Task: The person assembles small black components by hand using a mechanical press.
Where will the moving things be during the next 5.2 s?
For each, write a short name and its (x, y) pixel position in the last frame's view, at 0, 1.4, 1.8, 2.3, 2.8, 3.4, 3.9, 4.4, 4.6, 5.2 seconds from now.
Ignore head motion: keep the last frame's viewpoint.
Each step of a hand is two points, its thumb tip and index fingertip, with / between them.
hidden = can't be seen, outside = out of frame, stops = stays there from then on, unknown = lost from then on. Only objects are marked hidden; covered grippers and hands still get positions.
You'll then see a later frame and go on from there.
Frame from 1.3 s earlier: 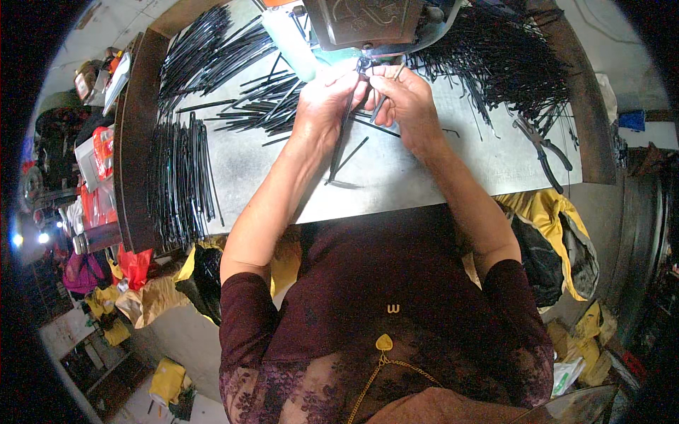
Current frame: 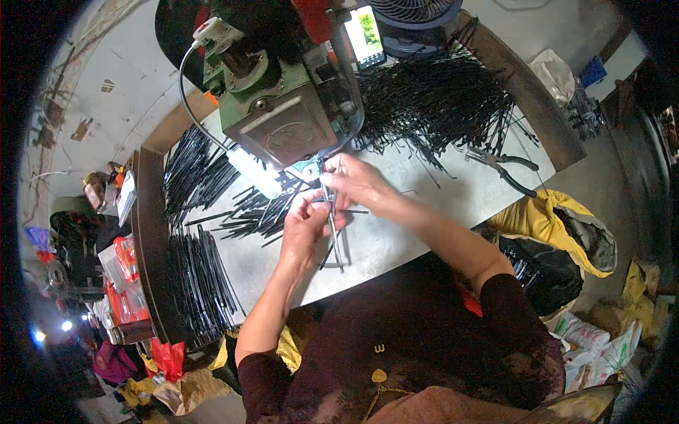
folding black rib assembly: (331, 217) (336, 219) (331, 203) (306, 181) (307, 171) (310, 171) (311, 168) (290, 182) (296, 212) (299, 225)
left hand: (326, 205)/(327, 190) (340, 221)/(338, 204) (329, 211)/(329, 199) (292, 184)/(293, 185) (296, 171)/(297, 170) (298, 174)/(297, 170) (295, 174)/(292, 173) (268, 177)/(273, 170) (264, 184)/(268, 177) (272, 187)/(274, 181)
right hand: (326, 177)/(325, 175) (335, 193)/(330, 183) (342, 185)/(336, 185) (355, 148)/(347, 153) (361, 147)/(349, 151) (361, 146)/(350, 149) (358, 140)/(343, 146) (394, 138)/(393, 130) (460, 116)/(453, 107) (464, 107)/(464, 101)

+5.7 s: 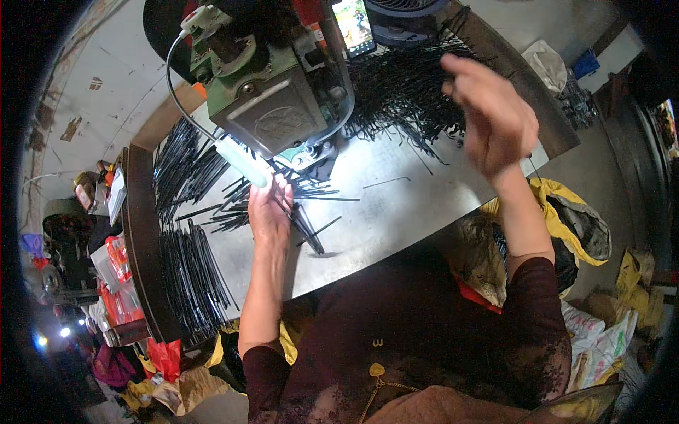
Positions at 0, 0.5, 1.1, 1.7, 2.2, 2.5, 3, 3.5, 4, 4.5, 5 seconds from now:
folding black rib assembly: (295, 217) (304, 213) (311, 207) (310, 208) (313, 210) (314, 211) (315, 213) (312, 213) (313, 205) (331, 206) (333, 205)
thin black rod: (467, 111) (365, 207) (360, 204) (362, 204) (363, 205) (363, 198) (362, 195) (363, 198) (350, 200) (352, 198) (355, 196)
left hand: (267, 178)/(266, 172) (285, 165)/(287, 165) (300, 158)/(298, 156) (304, 159)/(304, 155) (304, 160)/(304, 155) (307, 157)/(306, 152) (305, 156)/(304, 152) (309, 163)/(307, 160) (300, 162)/(299, 156) (309, 162)/(303, 156) (311, 164)/(306, 159)
right hand: (450, 92)/(454, 80) (334, 171)/(330, 173) (319, 150)/(314, 157) (318, 151)/(313, 157) (316, 155)/(311, 161) (320, 152)/(317, 162) (319, 150)/(318, 161) (319, 161)/(320, 169) stops

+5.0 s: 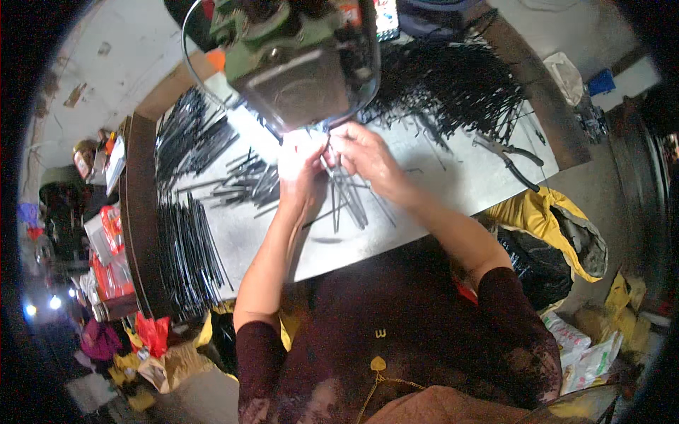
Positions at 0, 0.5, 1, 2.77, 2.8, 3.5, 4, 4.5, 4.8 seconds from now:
folding black rib assembly: (343, 189) (340, 188) (344, 185) (344, 183) (343, 183) (343, 185) (349, 184) (351, 182) (356, 183)
thin black rod: (366, 182) (366, 180) (370, 179) (366, 177) (366, 177) (369, 178) (372, 176) (366, 178) (378, 175)

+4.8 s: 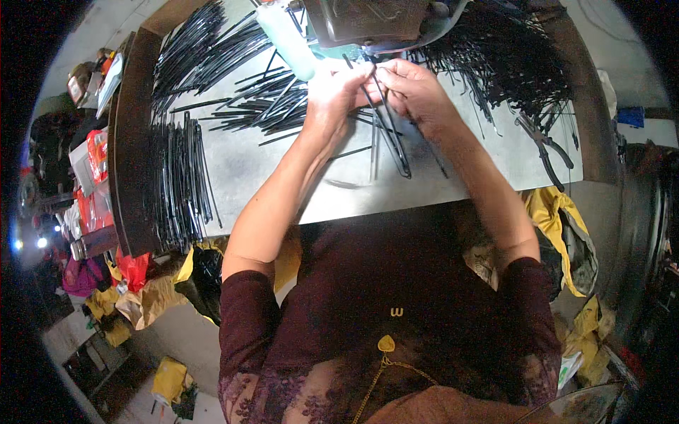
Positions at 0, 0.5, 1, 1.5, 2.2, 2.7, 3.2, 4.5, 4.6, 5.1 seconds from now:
folding black rib assembly: (388, 125) (262, 143) hidden hidden hidden hidden hidden hidden hidden hidden
short black channel strut: (349, 153) (349, 153) (353, 157) (347, 151) (339, 82) (349, 77) (352, 77) (355, 75) stops
thin hooked wire: (448, 127) (439, 127) (432, 128) (412, 103) (398, 84) (371, 80) (374, 76) (372, 72) stops
left hand: (369, 66)/(371, 73) (266, 100)/(260, 91) (356, 154)/(359, 149) (357, 153)/(355, 145) (344, 74)/(344, 63) (352, 73)/(353, 56) (354, 73)/(355, 57) (354, 75)/(357, 62) stops
right hand: (382, 69)/(374, 80) (412, 115)/(407, 108) (447, 129)/(449, 123) (420, 113)/(416, 105) (395, 90)/(396, 87) (375, 88)/(377, 79) (378, 86)/(382, 76) (382, 87)/(380, 68) (382, 90)/(381, 73) (381, 83)/(381, 69)

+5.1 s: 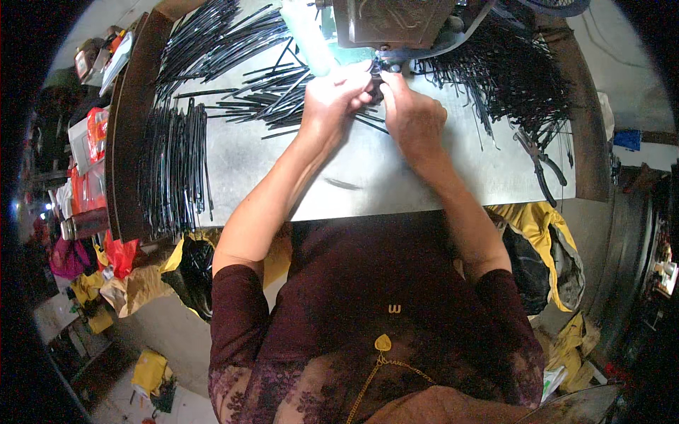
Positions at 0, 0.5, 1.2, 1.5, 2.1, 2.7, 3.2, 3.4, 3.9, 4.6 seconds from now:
short black channel strut: (367, 81) (371, 77) (398, 146) (395, 145) (389, 143) (392, 90) (393, 90) (387, 90) stops
long black channel rib: (214, 92) (214, 92) (214, 92) (211, 92) (234, 91) (348, 130) (350, 129) (349, 126) (352, 126) (355, 127)
left hand: (361, 80)/(367, 70) (366, 81)/(370, 81) (247, 78)/(253, 71) (221, 93)/(228, 88) (270, 54)/(278, 38) (370, 78)/(370, 71) (371, 75)/(373, 73) (367, 74)/(370, 66) stops
right hand: (388, 90)/(388, 77) (391, 86)/(388, 80) (409, 141)/(404, 115) (405, 170)/(359, 147) (382, 145)/(382, 134) (388, 78)/(377, 79) (387, 79)/(376, 80) (380, 82)/(373, 84) (384, 83)/(378, 80) (383, 82)/(379, 79)

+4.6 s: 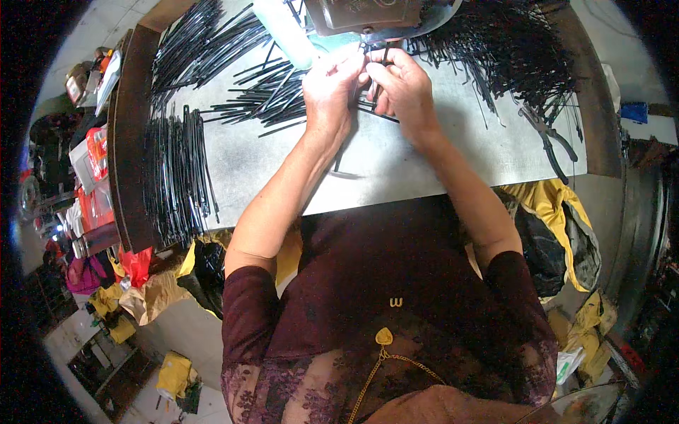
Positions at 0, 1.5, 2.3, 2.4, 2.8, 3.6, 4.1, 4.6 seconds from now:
short black channel strut: (380, 76) (382, 76) (381, 77) (381, 77) (382, 78) (387, 74) (383, 76) (367, 82)
long black channel rib: (350, 114) (351, 117) (351, 118) (351, 119) (352, 119) (351, 116) (346, 115) (373, 144)
right hand: (374, 66)/(370, 63) (373, 63)/(371, 69) (374, 64)/(371, 73) (373, 64)/(370, 72) (374, 64)/(371, 72) (375, 60)/(372, 67) (371, 66)/(365, 72) (362, 90)/(364, 86)

